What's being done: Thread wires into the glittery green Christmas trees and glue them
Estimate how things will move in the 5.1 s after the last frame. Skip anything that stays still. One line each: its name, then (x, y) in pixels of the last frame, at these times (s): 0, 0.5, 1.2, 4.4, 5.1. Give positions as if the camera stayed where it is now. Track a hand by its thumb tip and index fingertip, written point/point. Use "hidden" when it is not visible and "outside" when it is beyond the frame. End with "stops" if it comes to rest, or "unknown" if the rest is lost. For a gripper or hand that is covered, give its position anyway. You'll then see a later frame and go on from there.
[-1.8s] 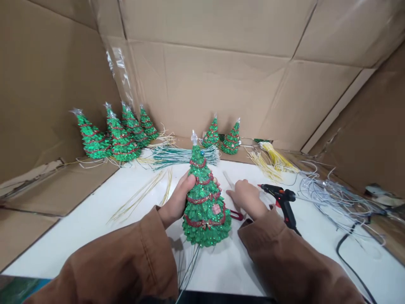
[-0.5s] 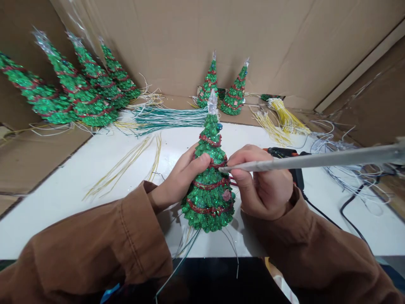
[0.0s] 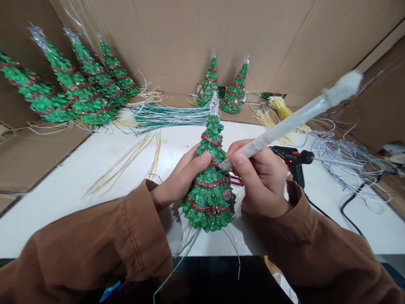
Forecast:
white pointed craft tool: (288, 125) (284, 142) (281, 147) (285, 196) (279, 206)
left hand: (211, 153)/(223, 151) (205, 152)/(217, 159) (206, 153)/(221, 158) (210, 160)/(223, 161) (210, 159)/(221, 162)
right hand: (233, 159)/(226, 162) (237, 159)/(230, 158) (239, 156)/(233, 159) (242, 195)/(226, 176) (239, 198)/(221, 178)

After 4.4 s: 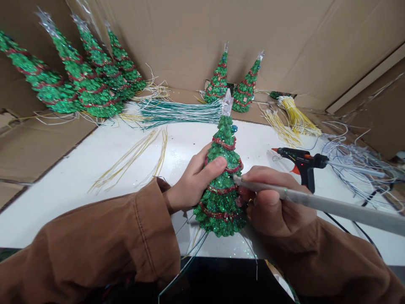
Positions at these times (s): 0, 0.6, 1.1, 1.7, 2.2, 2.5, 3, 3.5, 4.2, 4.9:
glittery green Christmas tree: (222, 184) (223, 184) (217, 177) (198, 171) (211, 154) (193, 160) (203, 174) (207, 159) (212, 161) (212, 161)
white pointed craft tool: (313, 202) (308, 213) (340, 155) (255, 142) stops
left hand: (225, 158)/(236, 160) (225, 158)/(233, 161) (212, 148)/(222, 153) (168, 121)/(206, 129) (198, 125)/(201, 116) (184, 117)/(193, 120) (189, 123)/(204, 122) (201, 131)/(212, 123) (165, 137)/(163, 138) (160, 132)/(160, 138)
right hand: (261, 198)/(246, 177) (260, 201)/(243, 179) (269, 148)/(253, 160) (240, 205)/(201, 144) (198, 194)/(224, 145) (209, 189)/(220, 149) (197, 225)/(215, 156) (197, 194)/(224, 150) (235, 165)/(242, 147) (237, 158)/(233, 149)

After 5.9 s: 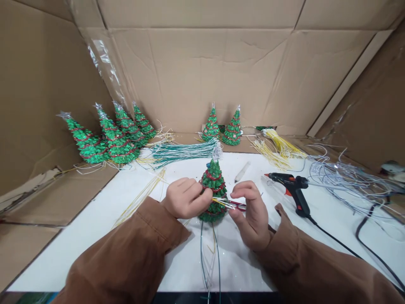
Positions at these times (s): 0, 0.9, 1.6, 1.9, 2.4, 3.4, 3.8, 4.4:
thin yellow wire: (219, 201) (229, 198) (230, 194) (260, 180) (291, 199) (283, 236) (274, 240) (276, 216)
left hand: (214, 197)/(208, 194) (189, 167)/(186, 157) (223, 199)/(215, 205) (224, 199)/(215, 204) (202, 174)/(204, 166) (204, 175)/(210, 174) (205, 176)/(210, 174) (215, 179)/(217, 177)
right hand: (231, 207)/(231, 199) (252, 173)/(251, 185) (226, 200)/(223, 197) (236, 189)/(233, 188) (232, 191)/(229, 193) (232, 197)/(227, 197) (229, 198)/(224, 197) (224, 198)/(224, 199)

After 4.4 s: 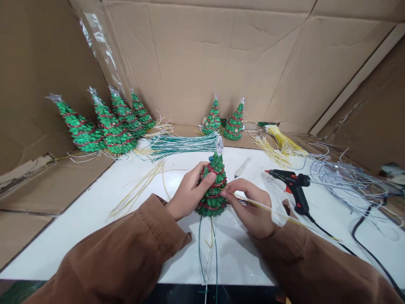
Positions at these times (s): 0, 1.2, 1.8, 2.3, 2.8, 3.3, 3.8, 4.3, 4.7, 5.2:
glittery green Christmas tree: (214, 185) hidden hidden (206, 179) (201, 179) (197, 180) (203, 188) (207, 199) (212, 208) (213, 206)
thin yellow wire: (278, 214) (208, 128) (195, 136) (187, 141) (189, 144) (196, 202) (200, 225) hidden hidden hidden
right hand: (224, 193)/(224, 194) (239, 178)/(237, 168) (208, 192)/(197, 192) (203, 192)/(195, 192) (205, 195)/(199, 200) (200, 212)/(207, 229) (203, 255)/(211, 264) (222, 185)/(217, 188) (215, 182)/(217, 185) (215, 180)/(219, 186)

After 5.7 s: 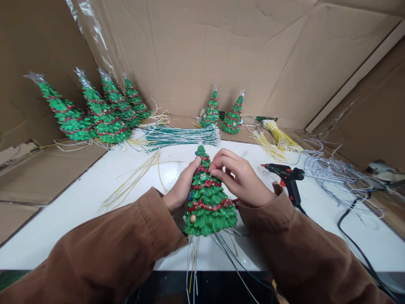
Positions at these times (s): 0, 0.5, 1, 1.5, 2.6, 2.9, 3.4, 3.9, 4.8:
glittery green Christmas tree: (208, 198) (206, 189) (205, 190) (206, 192) (207, 194) (207, 194) (207, 193) (207, 194) (199, 191)
black and orange hot glue gun: (288, 176) (288, 176) (283, 169) (257, 179) (256, 185) (255, 186) (254, 187) (254, 185) (272, 160)
left hand: (203, 156)/(209, 164) (201, 156)/(206, 170) (200, 157)/(205, 171) (201, 157)/(207, 170) (205, 158)/(211, 173) (205, 158)/(210, 172) (204, 157)/(210, 172) (205, 158)/(210, 173) (201, 159)/(204, 167)
right hand: (213, 168)/(213, 174) (286, 193)/(297, 207) (269, 176)/(274, 181) (246, 182)/(255, 190) (245, 184)/(255, 192) (245, 186)/(256, 193) (248, 186)/(257, 194) (247, 185)/(257, 193) (259, 163)/(263, 169)

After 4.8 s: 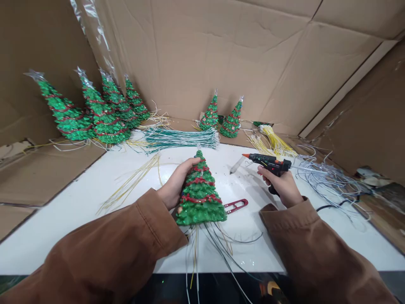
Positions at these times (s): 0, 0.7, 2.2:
glittery green Christmas tree: (201, 193) (203, 194) (195, 185)
left hand: (202, 162)/(205, 170) (205, 171)/(207, 177) (193, 161)/(199, 164)

